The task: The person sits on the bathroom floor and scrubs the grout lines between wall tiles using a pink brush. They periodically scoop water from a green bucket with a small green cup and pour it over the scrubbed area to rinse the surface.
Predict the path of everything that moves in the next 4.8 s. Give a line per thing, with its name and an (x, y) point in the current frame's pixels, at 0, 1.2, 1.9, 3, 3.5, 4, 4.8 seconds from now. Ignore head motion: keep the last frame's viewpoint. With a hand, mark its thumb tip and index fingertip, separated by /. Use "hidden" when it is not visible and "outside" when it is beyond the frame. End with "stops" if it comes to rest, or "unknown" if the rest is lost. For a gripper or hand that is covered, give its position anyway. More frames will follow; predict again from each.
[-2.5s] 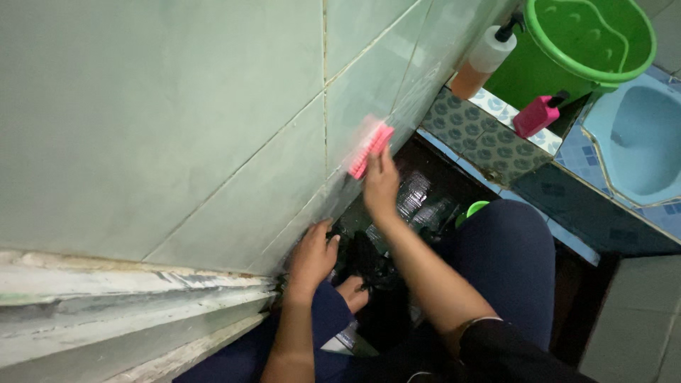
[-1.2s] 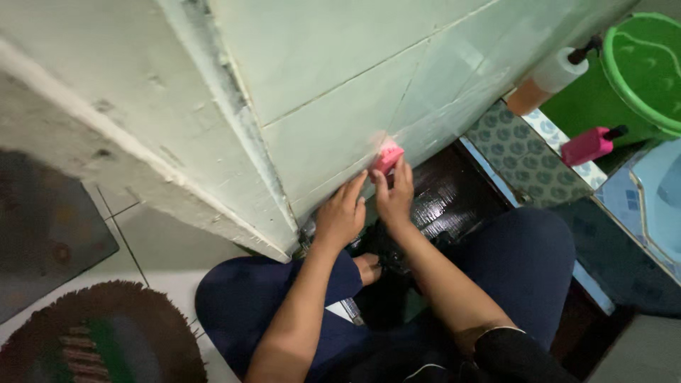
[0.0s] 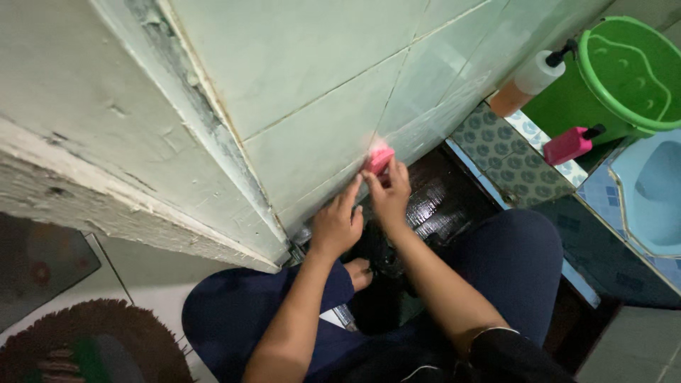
pink scrub brush: (379, 159) (400, 148) (402, 144) (414, 136) (400, 149) (395, 155) (404, 144)
left hand: (359, 211)/(356, 175) (358, 201)/(359, 192) stops
right hand: (365, 173)/(383, 154) (387, 161)/(400, 150) (389, 158)/(403, 143) (408, 142)/(425, 128) (402, 152)/(408, 148) (399, 154)/(405, 149) (407, 150)/(416, 142)

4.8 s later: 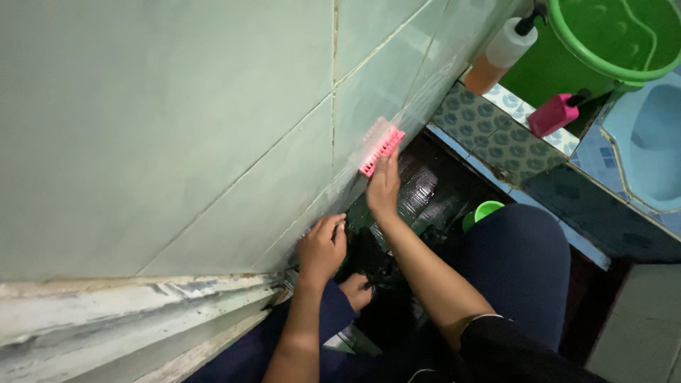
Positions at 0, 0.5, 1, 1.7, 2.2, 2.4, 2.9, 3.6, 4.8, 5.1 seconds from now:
pink scrub brush: (381, 150) (383, 156) (388, 145) (379, 159) (380, 159) (380, 145) (370, 163) (359, 170) (356, 192) (362, 184)
left hand: (341, 224)/(343, 215) (344, 225)/(344, 215) (342, 223)/(342, 214) (342, 224)/(343, 214) (343, 224)/(343, 214) (343, 224)/(343, 215) (337, 226)/(338, 215) (331, 226)/(330, 218) stops
right hand: (384, 158)/(394, 144) (386, 166)/(391, 155) (394, 154)/(396, 141) (385, 157)/(376, 152) (385, 154)/(375, 158) (384, 154)/(381, 145) (376, 165)/(369, 161) (364, 178)/(357, 175) (358, 191)/(349, 197) (367, 188)/(355, 193)

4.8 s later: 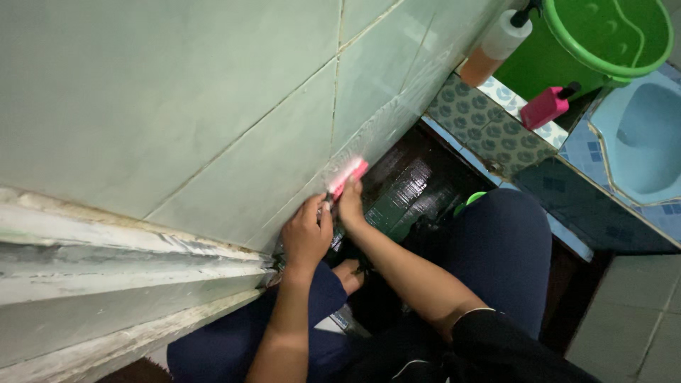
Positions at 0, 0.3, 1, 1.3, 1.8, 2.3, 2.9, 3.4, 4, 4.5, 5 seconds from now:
pink scrub brush: (348, 177) (355, 169) (359, 172) (370, 156) (370, 148) (388, 123) (379, 133) (387, 131) (382, 135) (378, 143) (375, 147)
left hand: (326, 205)/(323, 195) (325, 207)/(323, 194) (337, 215)/(336, 201) (333, 215)/(332, 200) (331, 211)/(329, 194) (347, 208)/(342, 189) (366, 191)/(361, 170) (374, 188)/(367, 163) (375, 178)/(366, 153) (378, 180)/(371, 156) (379, 183)/(373, 159)
right hand: (350, 176)/(340, 182) (359, 173)/(347, 178) (365, 166)/(350, 174) (373, 157)/(362, 160) (373, 148)/(370, 142) (391, 122)/(386, 117) (383, 128)/(371, 134) (392, 128)/(377, 134) (389, 128)/(371, 136) (385, 137)/(364, 153) (380, 141)/(362, 159)

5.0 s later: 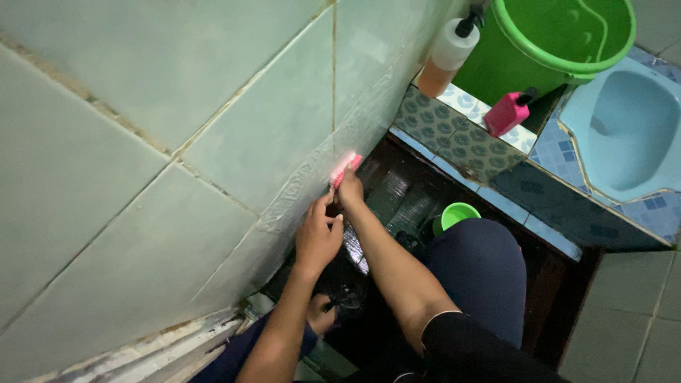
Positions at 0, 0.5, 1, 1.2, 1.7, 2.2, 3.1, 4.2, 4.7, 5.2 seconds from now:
pink scrub brush: (346, 169) (355, 156) (376, 129) (372, 136) (376, 121) (376, 124) (385, 101) (374, 144) (372, 151) (365, 139)
left hand: (340, 217)/(331, 193) (342, 212)/(332, 189) (353, 203)/(343, 179) (353, 201)/(343, 177) (354, 197)/(344, 172) (357, 201)/(341, 171) (361, 204)/(345, 173) (366, 206)/(349, 175) (360, 210)/(343, 181) (349, 217)/(331, 186)
right hand: (349, 163)/(335, 182) (360, 148)/(346, 160) (381, 130)/(367, 133) (375, 136)/(362, 140) (381, 115)/(367, 121) (381, 115)/(364, 130) (386, 105)/(379, 100) (379, 138)/(362, 146) (375, 145)/(359, 153) (369, 141)/(360, 140)

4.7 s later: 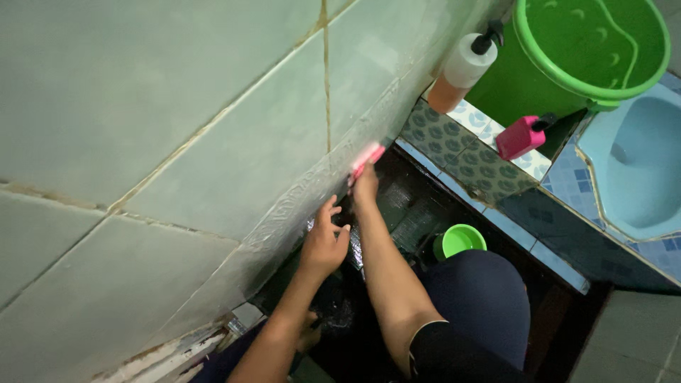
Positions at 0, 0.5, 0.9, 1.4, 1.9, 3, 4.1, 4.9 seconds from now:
pink scrub brush: (367, 161) (360, 151) (349, 141) (351, 143) (350, 136) (375, 139) (386, 120) (362, 155)
left hand: (347, 228)/(331, 196) (335, 234)/(318, 201) (324, 241)/(306, 209) (319, 249)/(300, 217) (319, 250)/(299, 218) (331, 244)/(315, 211) (343, 238)/(327, 206) (331, 249)/(315, 216)
right hand: (371, 155)/(354, 162) (363, 154)/(355, 151) (347, 152)/(354, 141) (349, 154)/(342, 155) (348, 148)/(344, 144) (375, 143)/(361, 143) (387, 125)/(380, 117) (363, 154)/(348, 159)

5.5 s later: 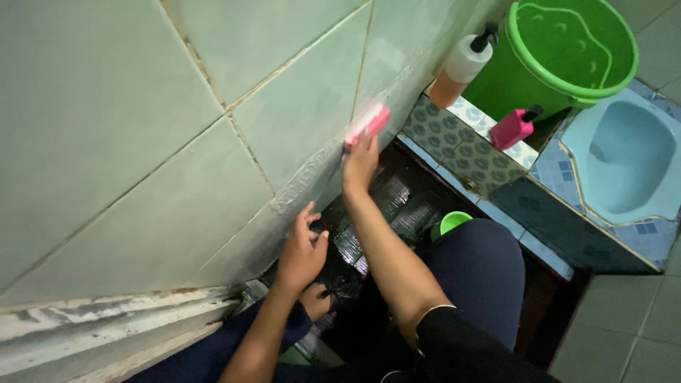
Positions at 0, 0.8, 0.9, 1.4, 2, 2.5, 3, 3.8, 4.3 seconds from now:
pink scrub brush: (367, 126) (350, 154) (344, 168) (337, 174) (329, 172) (316, 177) (309, 183) (315, 208) (319, 208)
left hand: (325, 234)/(309, 203) (307, 240)/(288, 209) (307, 240)/(287, 210) (302, 242)/(285, 212) (299, 241)/(284, 212) (290, 241)/(277, 216) (277, 240)/(274, 223) (275, 245)/(277, 230) (281, 247)/(281, 232)
right hand: (367, 132)/(354, 137) (345, 155)/(343, 158) (339, 166)/(336, 173) (335, 172)/(326, 180) (322, 178)/(318, 180) (308, 187)/(307, 186) (299, 199)/(306, 194) (313, 205)/(302, 219) (325, 204)/(308, 224)

